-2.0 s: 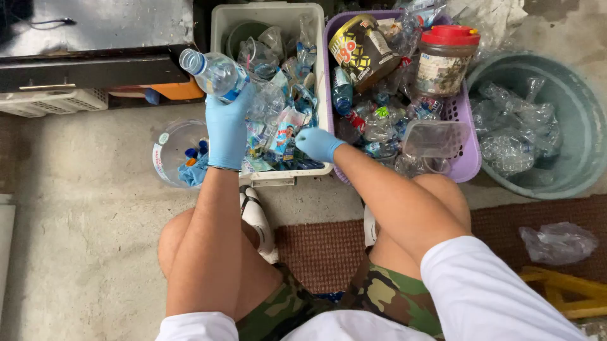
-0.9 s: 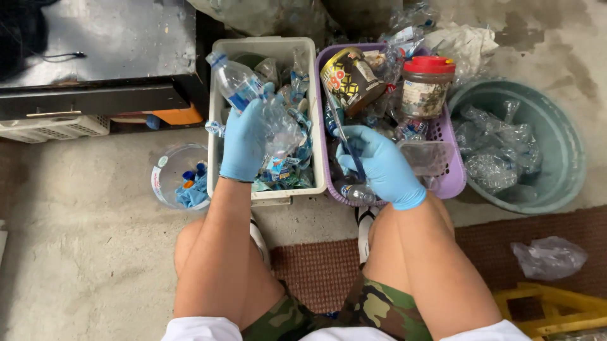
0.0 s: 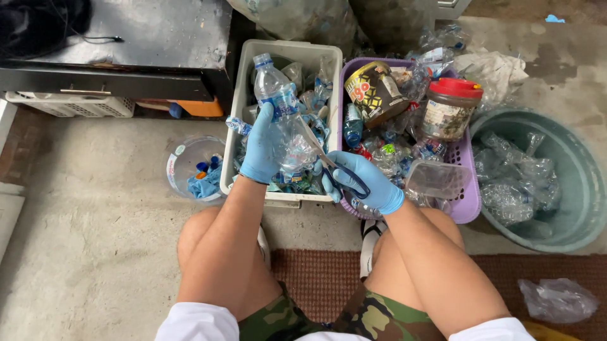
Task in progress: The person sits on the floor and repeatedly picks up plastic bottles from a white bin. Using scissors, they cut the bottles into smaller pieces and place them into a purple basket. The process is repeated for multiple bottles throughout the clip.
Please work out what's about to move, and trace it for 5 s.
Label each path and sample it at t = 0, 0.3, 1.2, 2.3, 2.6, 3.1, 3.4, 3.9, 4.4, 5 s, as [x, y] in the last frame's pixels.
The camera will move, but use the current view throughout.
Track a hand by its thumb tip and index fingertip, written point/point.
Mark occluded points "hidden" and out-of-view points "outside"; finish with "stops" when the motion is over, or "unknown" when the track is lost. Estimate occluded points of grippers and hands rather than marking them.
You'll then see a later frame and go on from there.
clear water bottle with blue neck ring: [282, 109] [281, 110] [284, 111] [273, 106] [274, 108] [313, 125] [315, 127] stops
scissors with dark blue handles: [327, 161] [327, 164] [324, 165] [316, 174] [313, 174] hidden hidden hidden hidden hidden
blue plastic bottle label: [279, 101] [278, 106] [281, 108] [272, 106] [272, 109] [313, 122] [316, 124] [317, 124] [311, 124] [313, 123]
left hand: [265, 98]/[286, 93] [272, 98]/[285, 90] [283, 106]/[284, 88] [276, 104]/[276, 91] [277, 109]/[277, 94] [311, 119]/[302, 101] [320, 133]/[297, 121] [310, 135]/[305, 140] [292, 123]/[289, 126] [308, 122]/[297, 111]
right hand: [332, 172]/[321, 166] [330, 174]/[323, 169] [324, 178]/[318, 169] [324, 182]/[324, 183] [319, 171]/[315, 164] [310, 147]/[319, 123] [315, 151]/[326, 126] [313, 152]/[324, 124] [311, 154]/[319, 127] [308, 146]/[324, 112]

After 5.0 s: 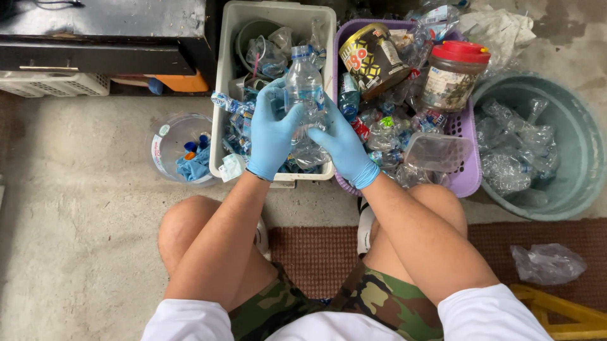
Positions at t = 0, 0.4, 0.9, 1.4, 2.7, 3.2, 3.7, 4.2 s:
clear water bottle with blue neck ring: [306, 106] [317, 114] [320, 109] [317, 106] [309, 97] [309, 104] [311, 109] [312, 110]
blue plastic bottle label: [303, 97] [294, 106] [296, 102] [290, 98] [285, 96] [285, 99] [287, 101] [251, 95]
left hand: [298, 96]/[285, 84] [296, 105]/[293, 105] [312, 104]/[302, 103] [297, 99]/[283, 97] [292, 97]/[289, 96] [293, 99]/[291, 100] [295, 106]/[288, 101] [263, 94]/[258, 90]
right hand: [299, 124]/[315, 84] [286, 133]/[310, 102] [290, 138]/[320, 102] [303, 136]/[322, 90] [327, 116]/[328, 88] [304, 128]/[322, 86] [314, 127]/[321, 94] [312, 127]/[319, 93]

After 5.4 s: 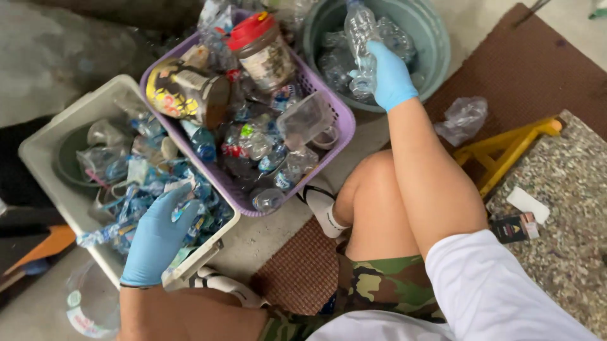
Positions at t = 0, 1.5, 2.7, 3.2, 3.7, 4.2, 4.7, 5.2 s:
clear water bottle with blue neck ring: [363, 45] [362, 77] hidden hidden hidden hidden hidden hidden
crumpled clear water bottle with blue neck ring: [272, 194] [269, 193] [158, 226] [39, 261] [40, 260] [52, 243] [39, 236] [49, 234]
scissors with dark blue handles: hidden hidden hidden hidden hidden [215, 204] [170, 184] [153, 226]
blue plastic bottle label: hidden hidden [182, 221] [74, 235] [64, 232] [63, 216] [56, 203] [64, 208]
left hand: [195, 206]/[190, 187] [256, 199]/[254, 181] [210, 232]/[173, 193] [98, 217]/[71, 206] [76, 226]/[51, 213] [49, 216]/[39, 204] [20, 206]/[41, 204] [53, 211]/[44, 203]
right hand: [369, 43]/[362, 48] [292, 143]/[293, 128] [179, 212]/[162, 202] [186, 203]/[183, 201] [218, 210]/[223, 210] [223, 197]/[225, 189] [196, 198]/[178, 163] [167, 230]/[157, 224]

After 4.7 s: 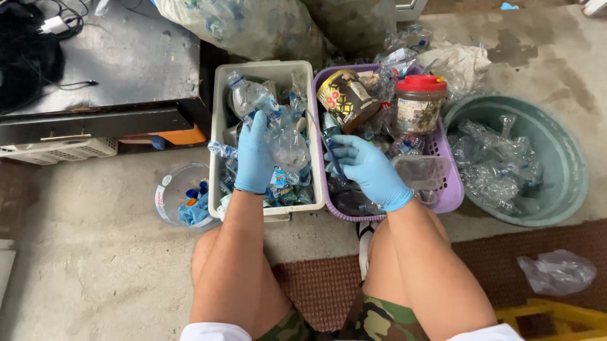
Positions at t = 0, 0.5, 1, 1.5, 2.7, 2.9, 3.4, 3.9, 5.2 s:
crumpled clear water bottle with blue neck ring: [269, 121] [254, 127] [250, 127] [248, 131] [293, 143] [292, 143] [293, 144] [297, 144] [296, 135]
scissors with dark blue handles: [327, 147] [296, 166] [301, 156] [297, 186] hidden hidden hidden hidden hidden
blue plastic bottle label: [263, 111] [250, 118] [243, 119] [239, 123] [293, 134] [293, 134] [273, 132] stops
left hand: [262, 99]/[245, 107] [250, 115]/[238, 108] [244, 116]/[235, 111] [246, 116]/[230, 111] [289, 141]/[271, 135] [280, 138]/[274, 136] [280, 132]/[276, 135] [285, 136]/[278, 140] [283, 137]/[284, 132]
right hand: [331, 168]/[333, 138] [300, 176]/[294, 167] [305, 172]/[305, 162] [309, 196]/[306, 196] [295, 146]/[303, 124] [297, 146]/[305, 125] [300, 146]/[302, 120] [289, 160]/[302, 128] [307, 138]/[315, 109]

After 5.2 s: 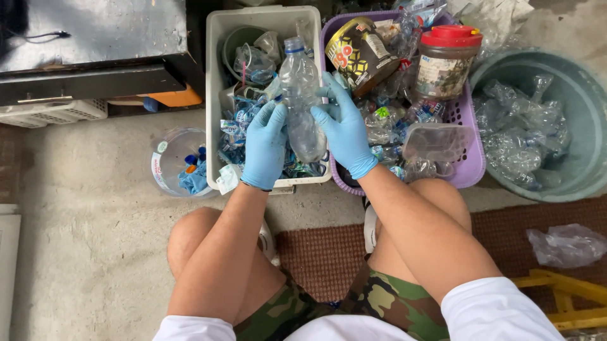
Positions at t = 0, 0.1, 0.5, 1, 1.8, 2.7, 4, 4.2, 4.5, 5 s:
crumpled clear water bottle with blue neck ring: [303, 100] [303, 101] [309, 102] [365, 72] [554, 138] [513, 137] hidden hidden hidden hidden
clear bottle with green label: [381, 122] [381, 122] [381, 122] [381, 122] [381, 122] [381, 122] [372, 128] [350, 115] [299, 120] [281, 114]
blue plastic bottle label: [278, 99] [279, 99] [266, 109] [249, 103] hidden hidden hidden hidden hidden hidden
left hand: [287, 103]/[288, 97] [293, 103]/[292, 99] [268, 112]/[266, 106] [255, 102]/[250, 96] [326, 122]/[325, 109] [345, 139]/[349, 123] [299, 175]/[300, 157] [311, 154]/[305, 137] [304, 94]/[311, 95] [288, 103]/[271, 90]
right hand: [315, 104]/[326, 69] [314, 107]/[319, 76] [302, 124]/[321, 88] [362, 80]/[366, 53] [557, 136]/[551, 136] [518, 138]/[521, 146] [376, 114]/[370, 111] [359, 109]/[347, 95] [316, 118]/[297, 101] [288, 138]/[297, 91]

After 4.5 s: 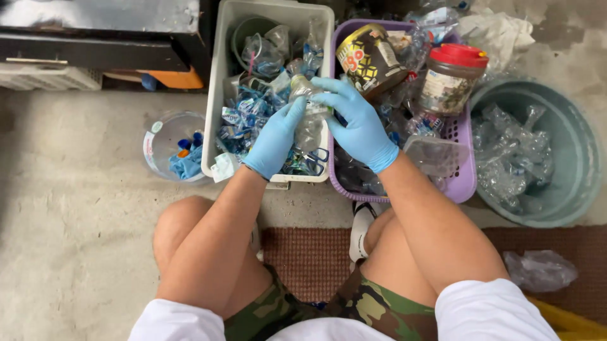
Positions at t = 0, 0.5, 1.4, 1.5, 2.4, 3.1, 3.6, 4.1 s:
clear bottle with green label: [308, 114] [291, 106] [275, 124] [278, 124] [268, 97] [243, 87] [253, 88] [268, 97]
scissors with dark blue handles: [311, 158] [311, 158] hidden hidden hidden hidden [331, 126] [314, 134]
left hand: [317, 89]/[321, 91] [301, 95]/[284, 81] [266, 94]/[263, 112] [267, 92]/[263, 103] [253, 70]/[274, 56] [221, 50]/[223, 43] [232, 55]/[258, 44] [248, 56]/[261, 62]
right hand: [324, 115]/[309, 95] [294, 131]/[309, 85] [288, 160]/[290, 154] [289, 163]/[292, 159] [331, 96]/[289, 118] [318, 152]/[318, 155] [355, 144]/[335, 112] [321, 146]/[313, 148]

